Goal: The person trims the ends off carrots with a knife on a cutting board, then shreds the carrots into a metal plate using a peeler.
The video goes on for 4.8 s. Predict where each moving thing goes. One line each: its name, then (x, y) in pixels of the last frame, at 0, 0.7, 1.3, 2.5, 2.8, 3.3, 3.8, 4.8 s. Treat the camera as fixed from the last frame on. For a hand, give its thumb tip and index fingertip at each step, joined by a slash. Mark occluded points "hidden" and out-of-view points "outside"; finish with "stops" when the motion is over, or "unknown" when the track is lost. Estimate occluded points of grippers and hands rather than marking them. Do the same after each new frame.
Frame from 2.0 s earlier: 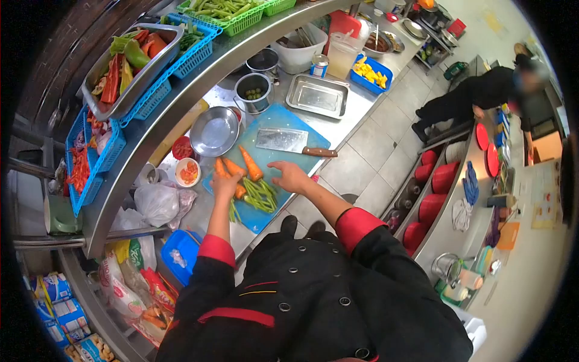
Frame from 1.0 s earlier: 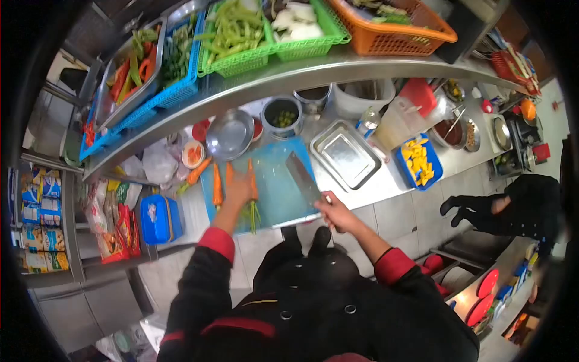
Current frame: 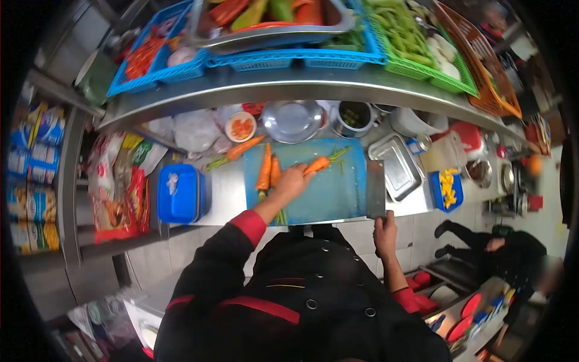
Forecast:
cleaver with wooden handle: (376, 195) (355, 196) (350, 194) (343, 175) (337, 182) (354, 172) (352, 168) (352, 164)
carrot: (312, 167) (328, 188) (328, 189) (318, 195) (319, 195) (308, 184) (296, 140) (296, 140)
carrot: (275, 172) (275, 172) (275, 172) (275, 172) (275, 172) (275, 172) (291, 173) (328, 177)
left hand: (312, 174)/(306, 167) (328, 194)/(329, 183) (329, 195)/(325, 185) (316, 210)/(304, 200) (316, 211)/(304, 202) (313, 195)/(297, 193) (285, 183)/(276, 181) (333, 206)/(321, 192)
right hand: (376, 217)/(379, 216) (366, 215)/(368, 208) (364, 212)/(365, 204) (363, 189)/(360, 180) (354, 196)/(353, 186) (365, 186)/(363, 179) (364, 181)/(360, 171) (361, 178)/(359, 168)

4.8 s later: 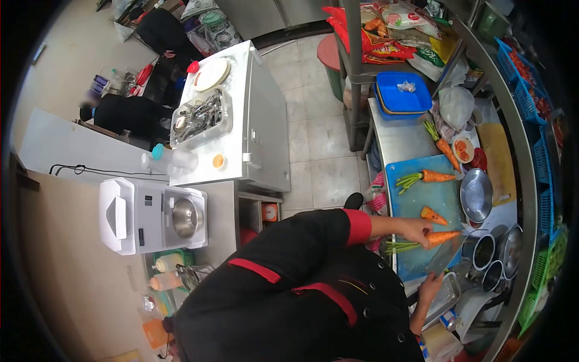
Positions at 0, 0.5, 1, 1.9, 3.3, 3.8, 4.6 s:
cleaver with wooden handle: (442, 259) (443, 259) (445, 258) (448, 268) (438, 248) (431, 245) (417, 262)
carrot: (441, 237) (446, 213) (417, 218) (421, 227) (427, 227) (426, 225) (454, 209)
carrot: (438, 176) (438, 176) (438, 176) (438, 176) (438, 176) (438, 176) (439, 195)
left hand: (424, 246)/(431, 232) (439, 223)/(438, 220) (426, 228)/(415, 233) (425, 232)/(429, 227) (428, 237)/(433, 227) (419, 223)/(430, 214) (430, 192)/(442, 190)
right hand: (433, 269)/(439, 267) (433, 271)/(439, 266) (433, 271)/(437, 267) (434, 284)/(439, 284) (427, 265)/(432, 263) (418, 261)/(423, 262) (402, 271)/(405, 275)

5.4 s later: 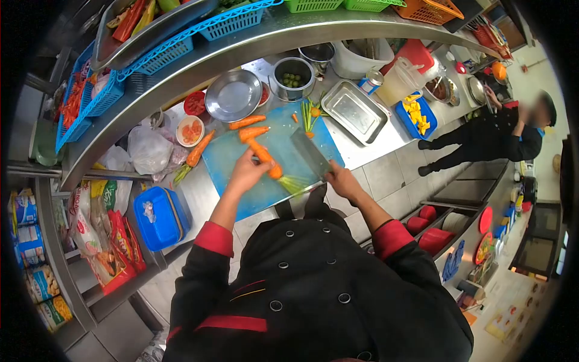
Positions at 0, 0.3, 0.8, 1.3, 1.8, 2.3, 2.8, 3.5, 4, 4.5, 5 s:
cleaver with wooden handle: (313, 156) (320, 149) (302, 171) (302, 173) (287, 158) (294, 158) (304, 141) (305, 157) (322, 149) (299, 168) (295, 156)
carrot: (264, 158) (265, 170) (278, 172) (278, 172) (243, 161) (228, 169) stops
carrot: (200, 148) (200, 148) (200, 148) (200, 148) (200, 148) (201, 145) (283, 168) (261, 145) (264, 179) (273, 174) (259, 165)
left hand: (273, 161)/(267, 149) (255, 179)/(250, 172) (282, 177)/(275, 163) (281, 177)/(275, 164) (248, 166)/(239, 155) (197, 154)/(192, 147) (276, 177)/(276, 162) (265, 154)/(258, 150) (263, 183)/(256, 176) (273, 181)/(263, 176) (260, 173)/(251, 166)
right hand: (327, 172)/(330, 164) (332, 169)/(336, 160) (321, 190)/(321, 182) (324, 190)/(323, 184) (305, 176)/(305, 167) (314, 170)/(315, 161) (323, 160)/(324, 152) (319, 172)/(322, 161) (336, 168)/(339, 160) (319, 185)/(320, 179) (311, 173)/(313, 164)

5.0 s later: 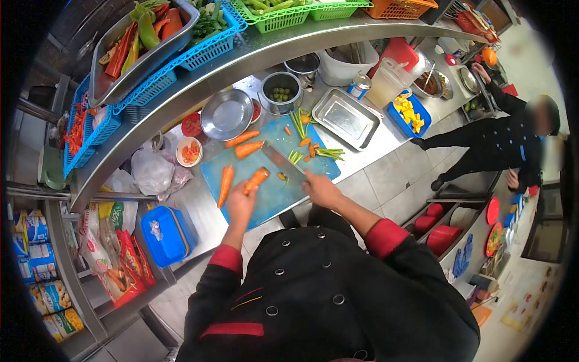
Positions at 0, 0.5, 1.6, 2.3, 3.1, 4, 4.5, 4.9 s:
cleaver with wooden handle: (289, 168) (374, 184) hidden (357, 165) stops
bunch of green carrot stalks: (327, 153) (327, 153) (320, 146) (304, 150) (312, 164) (308, 160) (271, 258) (255, 325)
bunch of carrot tops with orange ends: (300, 122) (300, 122) (300, 122) (300, 122) (302, 128) (307, 128) (291, 136) (267, 234)
left hand: (257, 187)/(249, 181) (287, 173)/(281, 161) (294, 127)/(286, 120) (310, 163)/(294, 136) (314, 175)/(301, 158) (313, 171)/(297, 160) (282, 260)/(264, 263) (260, 325)/(252, 328)
right hand: (306, 183)/(307, 174) (381, 206)/(385, 196) (330, 158)/(323, 138) (317, 152)/(309, 142) (308, 142)/(301, 134) (302, 135)/(300, 128) (279, 138)/(275, 128) (255, 249)/(245, 247)

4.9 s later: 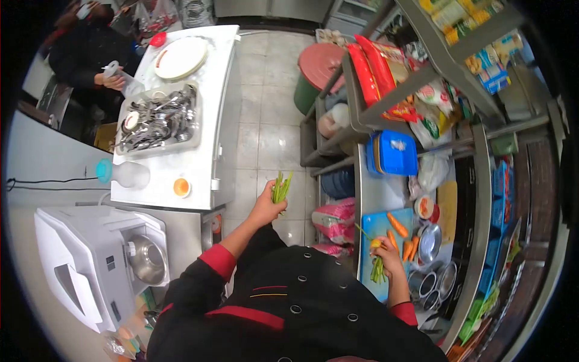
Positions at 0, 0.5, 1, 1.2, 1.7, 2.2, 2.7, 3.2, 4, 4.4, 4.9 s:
bunch of green carrot stalks: (280, 188) (242, 127) (182, 69) (93, 48) (70, 97) hidden hidden hidden hidden hidden hidden
bunch of carrot tops with orange ends: (376, 259) (345, 189) (298, 110) (293, 102) (277, 67) (183, 32) hidden hidden hidden hidden hidden
left hand: (286, 199)/(280, 182) (253, 137)/(241, 122) (200, 72)/(177, 59) (120, 36)/(98, 41) (62, 86)/(45, 109) (54, 101)/(45, 112) (174, 174)/(169, 193) (276, 183)/(277, 190) (392, 261)/(392, 262) (407, 261)/(410, 262) (393, 259)/(402, 256)
right hand: (375, 248)/(378, 238) (335, 177)/(333, 167) (285, 97)/(282, 92) (280, 89)/(277, 84) (262, 54)/(261, 48) (172, 27)/(166, 23) (78, 62)/(79, 57) (133, 114)/(139, 110) (330, 272)/(336, 290) (358, 312)/(363, 317) (370, 347)/(377, 346)

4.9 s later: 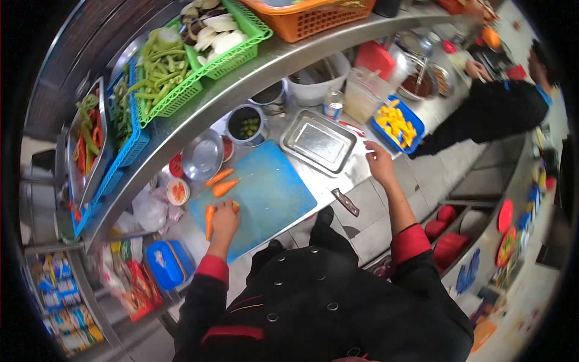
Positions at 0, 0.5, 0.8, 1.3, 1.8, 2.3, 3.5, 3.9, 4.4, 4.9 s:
carrot: (234, 207) (247, 210) (247, 211) (251, 212) (247, 214) (244, 216) (256, 215) (256, 225) stops
round metal plate: (203, 155) (203, 155) (203, 155) (205, 161) (264, 194) (253, 203) stops
red peeler: (354, 129) (349, 128) (352, 131) (378, 167) (310, 189) (288, 164) (261, 219) (252, 203) (252, 223) (250, 226)
left hand: (238, 212)/(230, 199) (249, 220)/(238, 224) (238, 212)/(225, 211) (191, 174)/(189, 173) (248, 204)/(248, 200) (235, 226)/(230, 212) (242, 210)/(251, 206) (239, 222)/(248, 219) stops
right hand: (369, 153)/(366, 140) (359, 132)/(349, 121) (367, 140)/(357, 123) (369, 199)/(370, 182) (311, 212)/(312, 199) (294, 183)/(299, 175) (271, 221)/(271, 218) (257, 206)/(262, 205) (259, 227)/(262, 222) (259, 229)/(263, 225)

